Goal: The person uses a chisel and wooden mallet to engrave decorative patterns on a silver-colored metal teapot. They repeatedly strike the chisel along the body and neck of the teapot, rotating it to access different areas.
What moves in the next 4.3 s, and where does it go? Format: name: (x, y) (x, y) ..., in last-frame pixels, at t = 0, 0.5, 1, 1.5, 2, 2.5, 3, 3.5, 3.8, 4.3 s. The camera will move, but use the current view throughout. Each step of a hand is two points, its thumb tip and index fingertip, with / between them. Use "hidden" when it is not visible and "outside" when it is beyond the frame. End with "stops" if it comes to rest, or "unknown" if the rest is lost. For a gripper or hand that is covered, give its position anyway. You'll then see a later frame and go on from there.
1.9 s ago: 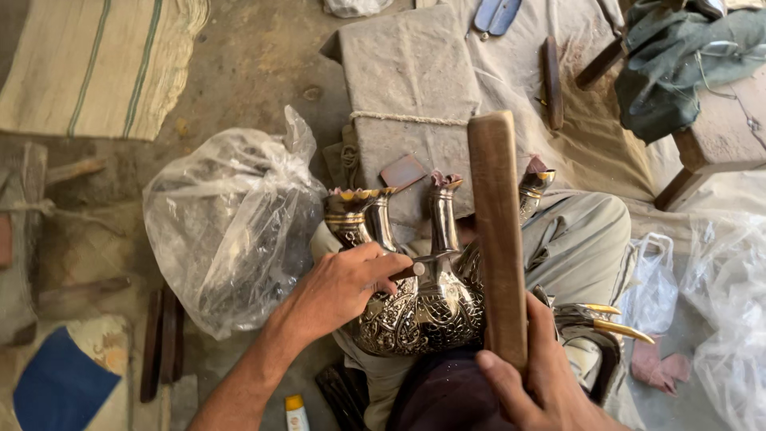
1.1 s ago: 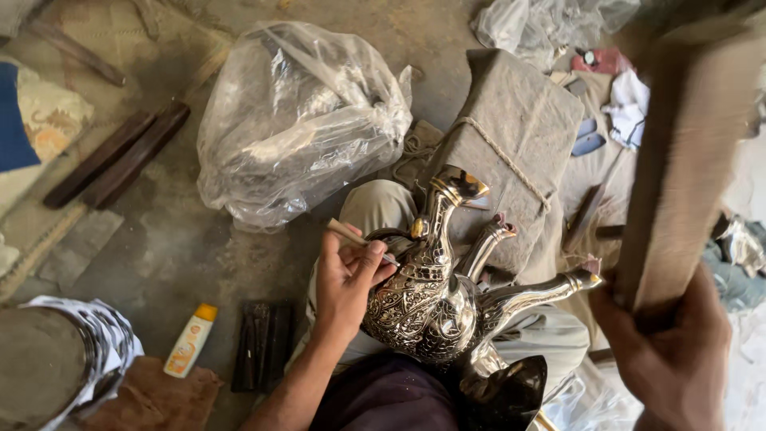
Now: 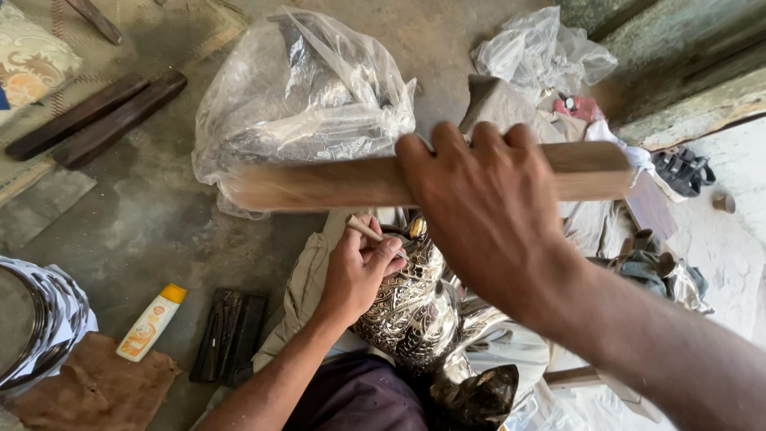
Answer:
wooden mallet stick: (425, 180) (500, 170) (451, 208) (455, 209) (445, 213) (576, 242) (600, 254) (526, 414) (509, 425) (495, 430)
small engraving chisel: (373, 236) (382, 237) hidden hidden hidden hidden (337, 233) (334, 234) (341, 226) (444, 243)
engraved silver elephant-shaped teapot: (421, 317) (421, 317) (421, 317) (421, 317) (421, 317) (421, 317) (421, 317) (413, 306) (417, 312) (454, 332)
left hand: (392, 241)/(383, 232) (398, 241)/(390, 234) (395, 258)/(384, 239) (414, 245)/(406, 237) (421, 249)/(415, 240) (425, 255)/(416, 244) (358, 235)/(344, 227) (344, 253)/(348, 245) (350, 242)/(347, 243) (457, 268)/(438, 255)
right hand: (427, 172)/(428, 156) (472, 187)/(467, 173) (437, 212)/(474, 206) (480, 219)/(484, 190) (488, 211)/(498, 193) (504, 229)/(522, 216) (608, 318)/(641, 299) outside/(503, 427) outside outside

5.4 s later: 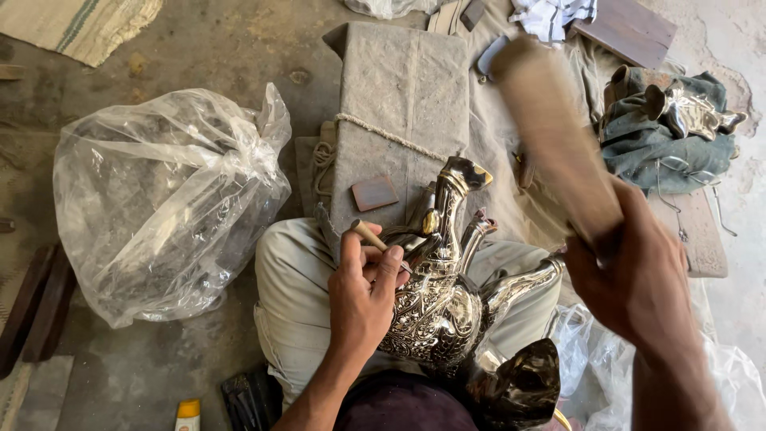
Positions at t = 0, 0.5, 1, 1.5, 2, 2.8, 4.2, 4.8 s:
wooden mallet stick: (569, 156) (421, 171) (453, 170) (483, 162) (469, 172) (536, 201) (449, 239) (431, 261)
left hand: (396, 247)/(383, 235) (396, 245)/(382, 243) (395, 242)/(382, 239) (396, 245)/(383, 247) (394, 250)/(379, 246) (397, 258)/(383, 257) (408, 266)/(400, 259) (404, 275)/(394, 291)
right hand: (576, 236)/(600, 187) (464, 168)/(447, 158) (482, 163)/(463, 157) (461, 161)/(452, 145) (476, 170)/(471, 156) (475, 197)/(504, 186) (511, 210)/(507, 201) (516, 236)/(509, 230)

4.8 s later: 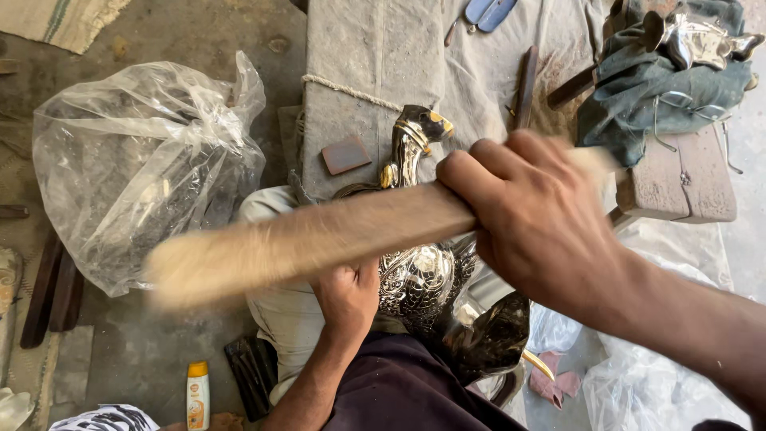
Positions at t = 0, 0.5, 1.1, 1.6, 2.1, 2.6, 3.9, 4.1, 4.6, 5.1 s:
wooden mallet stick: (383, 225) (493, 202) (349, 242) (478, 226) (498, 237) (436, 249) (524, 243) (537, 240) (450, 285) (486, 266)
left hand: (381, 242)/(374, 259) (376, 242)/(363, 230) (367, 246)/(364, 248) (368, 247)/(361, 240) (380, 256)/(373, 241) (383, 254)/(368, 246) (388, 258)/(374, 249) (395, 263)/(380, 253) (370, 250)/(351, 256) (383, 268)/(363, 269)
right hand: (472, 193)/(461, 188) (467, 180)/(489, 183) (467, 197)/(463, 184) (455, 210)/(489, 205) (472, 215)/(506, 212) (490, 215)/(501, 207) (497, 213)/(530, 212) (487, 228)/(535, 221) (494, 223)/(521, 220) (512, 218)/(539, 222)

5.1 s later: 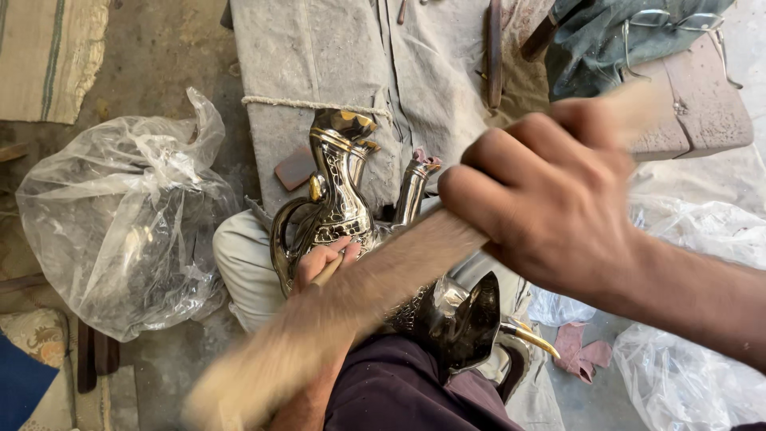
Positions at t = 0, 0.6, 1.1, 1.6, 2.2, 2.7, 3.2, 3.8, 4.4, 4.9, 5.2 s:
wooden mallet stick: (419, 251) (453, 252) (471, 254) (535, 189) (534, 230) (564, 186) (529, 197) (593, 213) (645, 269) (530, 108) (358, 90)
small engraving chisel: (327, 271) (322, 283) (337, 284) (346, 289) (358, 296) hidden hidden (299, 308) (243, 252) (301, 224) (296, 221)
left hand: (369, 262)/(348, 266) (353, 252)/(340, 270) (360, 252)/(339, 258) (365, 258)/(349, 265) (365, 257)/(351, 269) (376, 253)/(368, 262) (383, 251)/(363, 258) (327, 273)/(297, 281) (262, 257)/(240, 241) (320, 238)/(303, 216) (318, 231)/(303, 214)
right hand: (443, 194)/(466, 193) (450, 198)/(464, 192) (457, 227)/(473, 210) (453, 213)/(506, 192) (495, 201)/(527, 196) (480, 196)/(530, 180) (478, 182)/(503, 183) (598, 214)/(633, 204) (590, 297)/(617, 305) (495, 230)/(530, 184) (420, 174)/(408, 111)

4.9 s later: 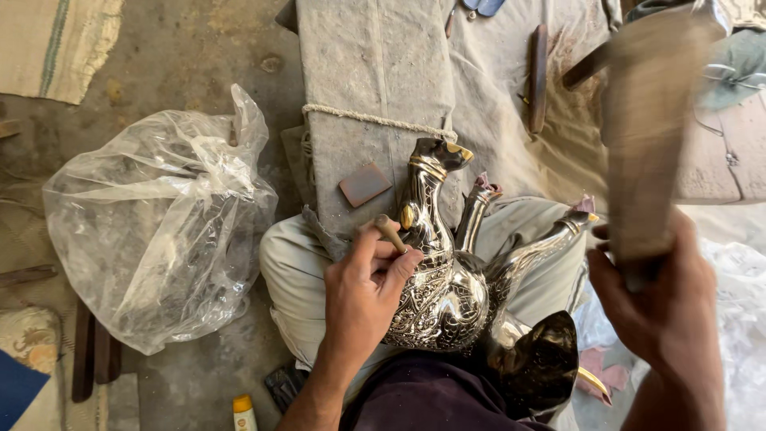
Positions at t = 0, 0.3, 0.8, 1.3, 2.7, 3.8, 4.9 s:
wooden mallet stick: (649, 150) (496, 115) (463, 174) (433, 164) (502, 196) (435, 193) (610, 213)
small engraving chisel: (393, 237) (390, 234) (390, 233) (395, 230) (393, 231) (377, 236) (437, 236)
left hand: (413, 253)/(394, 229) (416, 246)/(396, 227) (415, 245)/(394, 235) (419, 242)/(399, 235) (417, 243)/(399, 236) (407, 242)/(389, 246) (439, 259)/(448, 217)
right hand: (596, 259)/(634, 220) (549, 204)/(559, 144) (543, 186)/(536, 156) (549, 205)/(537, 174) (519, 197)/(514, 180) (482, 157)/(473, 142) (632, 282)/(655, 220)

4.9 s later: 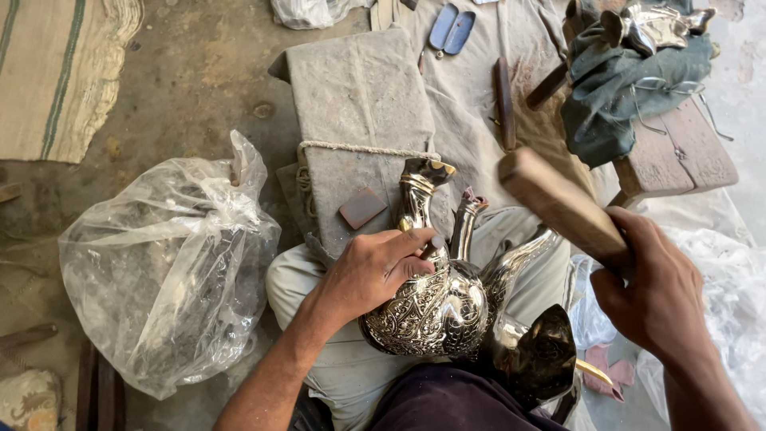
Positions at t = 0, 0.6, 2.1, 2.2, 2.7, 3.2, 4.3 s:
wooden mallet stick: (572, 213) (626, 177) (580, 210) (557, 224) (574, 252) (571, 262) (581, 218)
small engraving chisel: (427, 248) (431, 245) (440, 251) (443, 253) (441, 266) (451, 267) (448, 241)
left hand: (432, 269)/(434, 230) (438, 267)/(432, 235) (428, 272)/(452, 233) (433, 273)/(452, 236) (431, 277)/(445, 254) (416, 260)/(445, 260) (438, 262)/(449, 226)
right hand: (601, 271)/(610, 214) (576, 254)/(592, 212) (578, 240)/(584, 215) (572, 245)/(583, 222) (572, 248)/(586, 224) (570, 252)/(575, 235) (604, 254)/(621, 214)

